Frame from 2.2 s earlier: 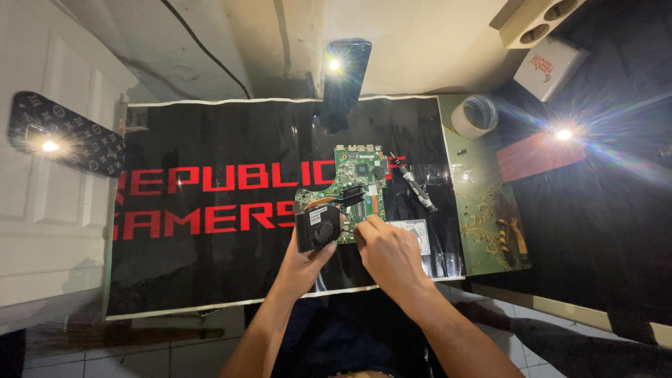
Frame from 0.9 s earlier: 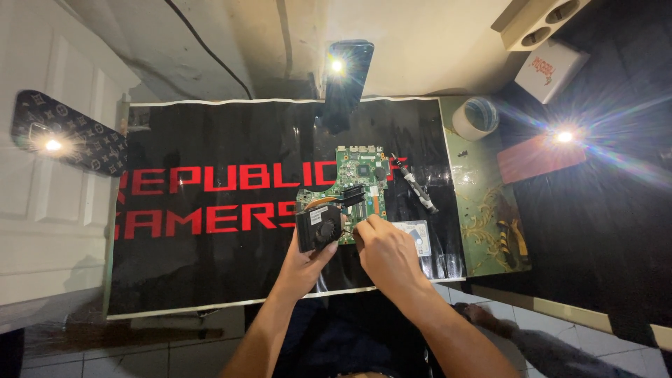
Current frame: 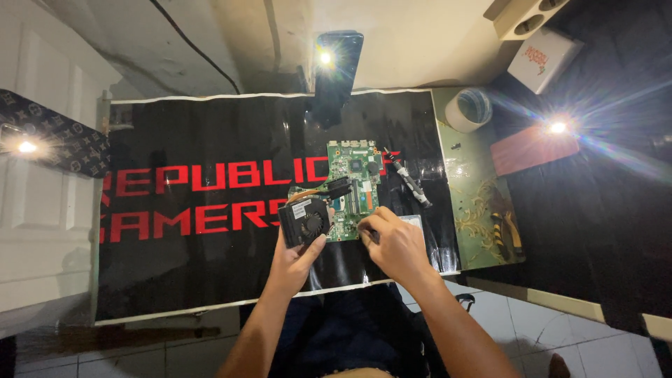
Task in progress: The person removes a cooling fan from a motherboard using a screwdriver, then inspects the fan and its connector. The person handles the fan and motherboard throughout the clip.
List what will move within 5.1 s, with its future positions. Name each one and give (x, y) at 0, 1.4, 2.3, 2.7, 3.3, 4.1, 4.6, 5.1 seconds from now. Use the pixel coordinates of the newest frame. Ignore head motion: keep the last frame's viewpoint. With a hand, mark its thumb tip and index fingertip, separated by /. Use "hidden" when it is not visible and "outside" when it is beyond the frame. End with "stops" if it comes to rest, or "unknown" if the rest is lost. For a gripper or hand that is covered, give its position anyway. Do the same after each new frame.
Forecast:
black cooling fan with copper heat pipe: (306, 219) (304, 219) (306, 221) (311, 229) (333, 223) stops
left hand: (325, 239)/(309, 206) (324, 240)/(309, 207) (324, 242)/(311, 214) (331, 254)/(301, 208) (317, 247)/(304, 203) (321, 242)/(316, 208) stops
right hand: (360, 234)/(361, 229) (466, 209)/(470, 205) (382, 238)/(379, 232) (334, 240)/(335, 242) (356, 234)/(354, 235) stops

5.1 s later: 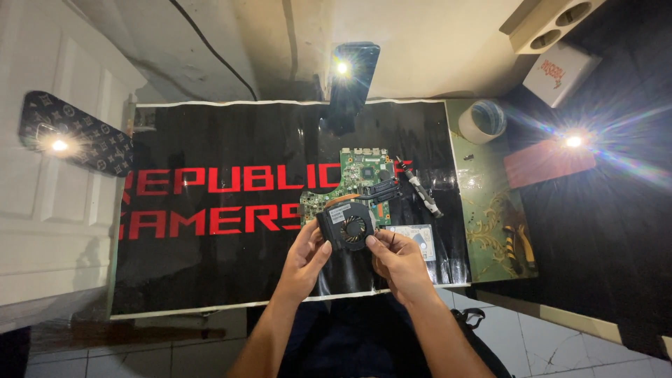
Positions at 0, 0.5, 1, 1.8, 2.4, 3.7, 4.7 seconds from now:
black cooling fan with copper heat pipe: (349, 225) (349, 225) (350, 225) (351, 223) (325, 234) (330, 237) (330, 238)
left hand: (332, 245)/(330, 214) (332, 244)/(331, 213) (332, 244)/(330, 213) (336, 249)/(319, 204) (327, 259)/(318, 205) (336, 263)/(323, 205) (340, 268)/(321, 206)
right hand: (369, 240)/(367, 239) (369, 240)/(366, 238) (369, 240)/(365, 239) (366, 241)/(372, 233) (341, 263)/(341, 250) stops

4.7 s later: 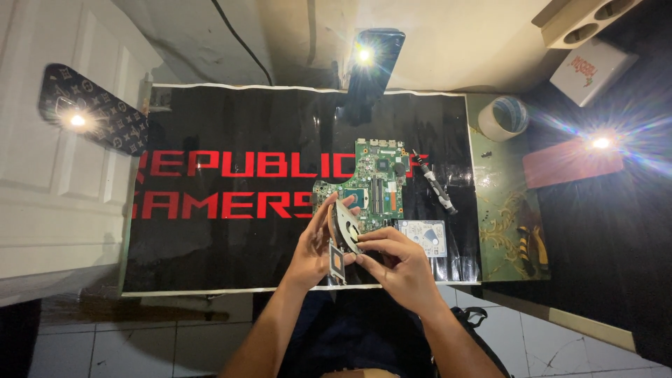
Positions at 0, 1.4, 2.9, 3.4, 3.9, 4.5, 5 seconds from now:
black cooling fan with copper heat pipe: (343, 228) (366, 234) (367, 246) (368, 251) (372, 256) (384, 245) (367, 234)
left hand: (353, 259)/(336, 195) (358, 239)/(358, 229) (363, 240)/(361, 233) (366, 246)/(362, 237) (375, 253)/(367, 243) (344, 242)/(351, 231) (401, 275)/(349, 204)
right hand: (356, 258)/(356, 246) (393, 246)/(384, 233) (392, 257)/(385, 239) (392, 259)/(384, 242) (395, 260)/(383, 245) (410, 251)/(403, 238) (387, 266)/(386, 246)

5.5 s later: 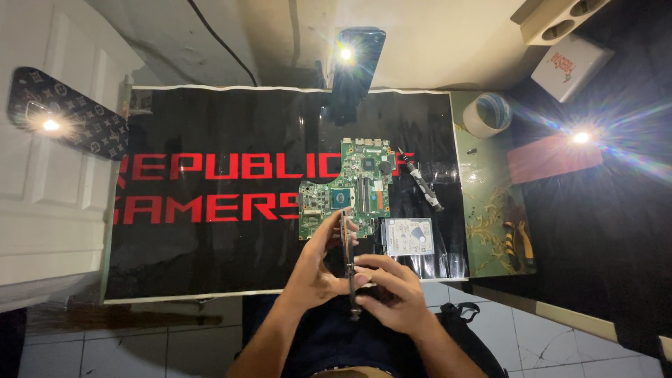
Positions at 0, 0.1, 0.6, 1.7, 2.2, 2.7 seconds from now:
black cooling fan with copper heat pipe: (349, 250) (346, 256) (347, 278) (345, 275) (345, 232) (351, 195)
left hand: (368, 280)/(352, 213) (363, 284)/(358, 219) (352, 308)/(371, 270) (351, 305)/(373, 251) (348, 259)/(365, 215) (350, 222)/(373, 186)
right hand: (357, 294)/(357, 269) (370, 281)/(368, 264) (379, 256)/(364, 251) (370, 255)/(368, 259) (366, 218)/(357, 215) (372, 189)/(364, 184)

